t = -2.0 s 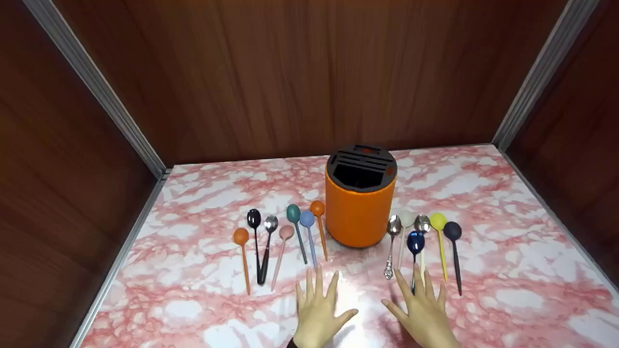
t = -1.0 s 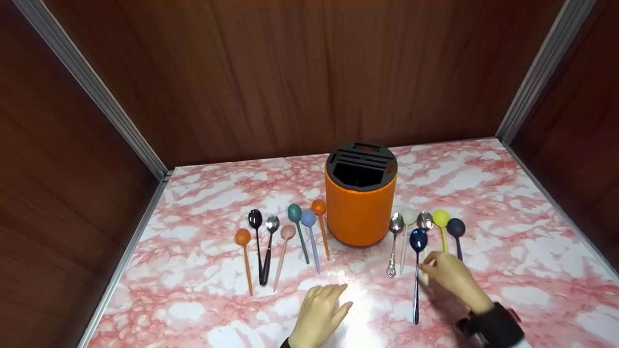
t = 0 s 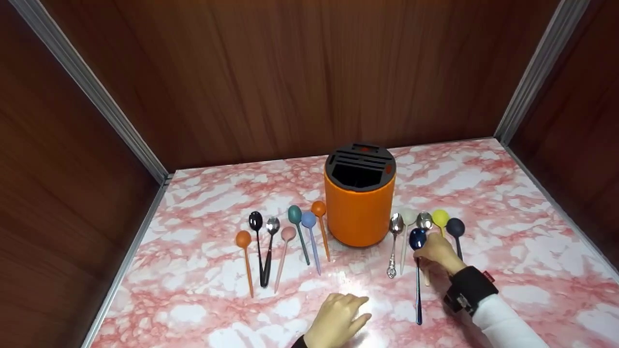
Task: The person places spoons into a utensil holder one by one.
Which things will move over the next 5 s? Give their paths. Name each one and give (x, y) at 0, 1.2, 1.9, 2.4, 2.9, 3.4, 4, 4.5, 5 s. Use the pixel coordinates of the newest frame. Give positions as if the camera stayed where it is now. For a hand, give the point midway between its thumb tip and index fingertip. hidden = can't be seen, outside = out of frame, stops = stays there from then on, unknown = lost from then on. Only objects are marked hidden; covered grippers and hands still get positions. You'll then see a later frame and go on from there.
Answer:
shiny blue metal spoon: (418, 271) (414, 266) (402, 268) (399, 267) (396, 266) (395, 262) (395, 255) (395, 241) (393, 223)
left hand: (374, 304) (386, 307) (391, 289) (397, 295) (398, 297) (397, 293) (397, 288) (395, 274) (393, 257)
right hand: (423, 250) (416, 246) (407, 247) (405, 246) (402, 244) (402, 238) (402, 230) (402, 216) (402, 200)

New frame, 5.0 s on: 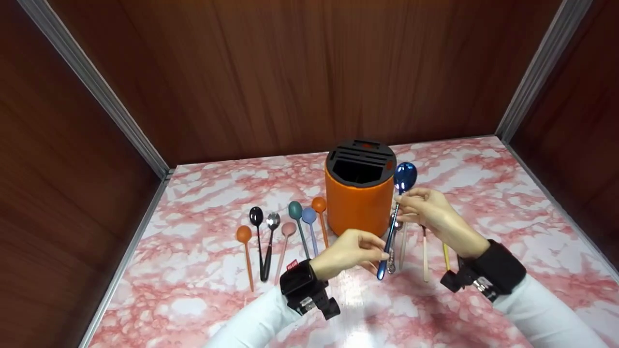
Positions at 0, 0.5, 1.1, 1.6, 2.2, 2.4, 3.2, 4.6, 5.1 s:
shiny blue metal spoon: (394, 218) (390, 202) (385, 180) (381, 167) (374, 138) (372, 134) (369, 130) (344, 157) (344, 157)
left hand: (393, 253) (388, 235) (380, 209) (370, 198) (353, 179) (350, 173) (333, 176) (335, 200) (336, 204)
right hand: (402, 196) (399, 180) (395, 159) (393, 143) (388, 118) (386, 113) (381, 113) (349, 152) (377, 137)

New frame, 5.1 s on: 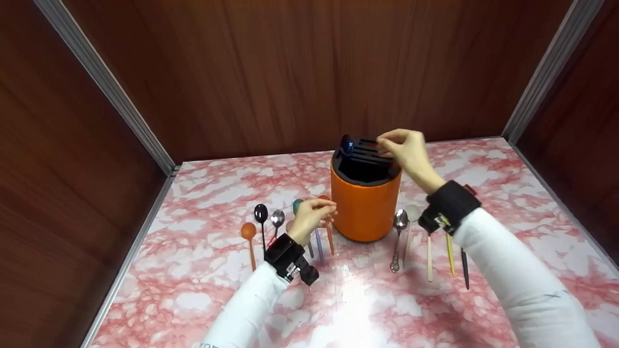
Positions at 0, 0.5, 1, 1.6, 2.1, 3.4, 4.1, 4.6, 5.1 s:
left hand: (340, 203) (345, 210) (348, 217) (352, 226) (353, 235) (367, 257) (384, 261) (396, 264) (402, 266)
right hand: (383, 137) (421, 140) (430, 160) (429, 186) (421, 204) (413, 223) (415, 226) (410, 229) (405, 230)

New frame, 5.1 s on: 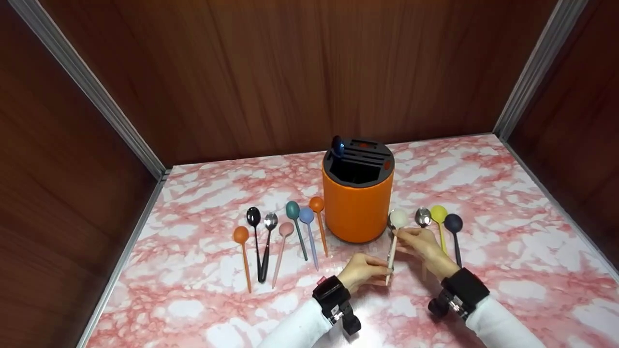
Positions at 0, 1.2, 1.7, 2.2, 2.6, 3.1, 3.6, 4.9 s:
off-white plastic spoon: (394, 245) (401, 224) (399, 205) (397, 189) (397, 171) (401, 157) (408, 143) (388, 155)
left hand: (396, 266) (398, 248) (396, 233) (392, 215) (387, 197) (372, 193) (372, 221) (356, 262)
right hand: (398, 230) (407, 207) (407, 190) (406, 171) (407, 156) (413, 140) (420, 130) (394, 148)

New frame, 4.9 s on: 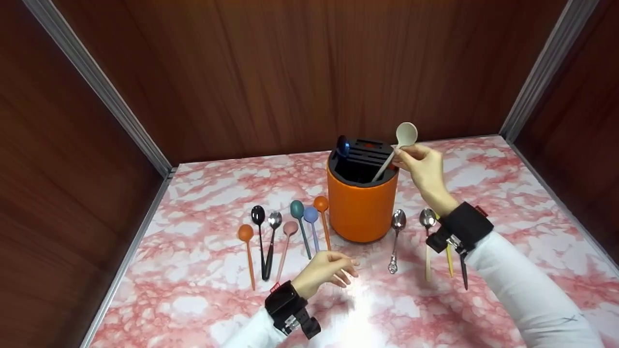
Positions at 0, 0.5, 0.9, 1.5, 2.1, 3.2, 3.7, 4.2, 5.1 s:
off-white plastic spoon: (393, 155) (354, 163) stops
steel spoon with cream handle: (427, 246) (427, 246) (427, 246) (427, 246) (427, 246) (429, 244) (428, 244) (428, 244) (414, 249)
left hand: (360, 262) (359, 264) (363, 266) (366, 269) (366, 271) (373, 280) (380, 279) (391, 275) (402, 275)
right hand: (399, 148) (408, 153) (425, 164) (432, 192) (437, 207) (433, 234) (431, 233) (431, 233) (416, 237)

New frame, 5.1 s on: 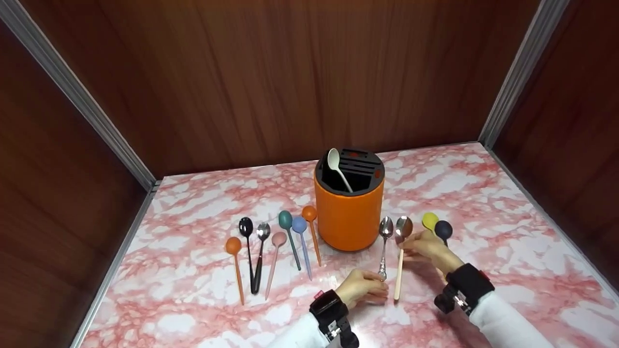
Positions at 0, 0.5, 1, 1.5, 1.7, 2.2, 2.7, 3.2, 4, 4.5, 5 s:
steel spoon with cream handle: (401, 256) (395, 259) (396, 249) (397, 235) (396, 229) (393, 212) (394, 200) (391, 188) (385, 165) (388, 155) (386, 152)
left hand: (391, 282) (399, 284) (399, 277) (399, 264) (398, 258) (396, 244) (395, 233) (391, 221) (376, 195) (361, 182) (358, 191)
right hand: (403, 244) (398, 245) (399, 235) (399, 220) (399, 213) (396, 198) (399, 183) (395, 172) (392, 151) (398, 144) (396, 141)

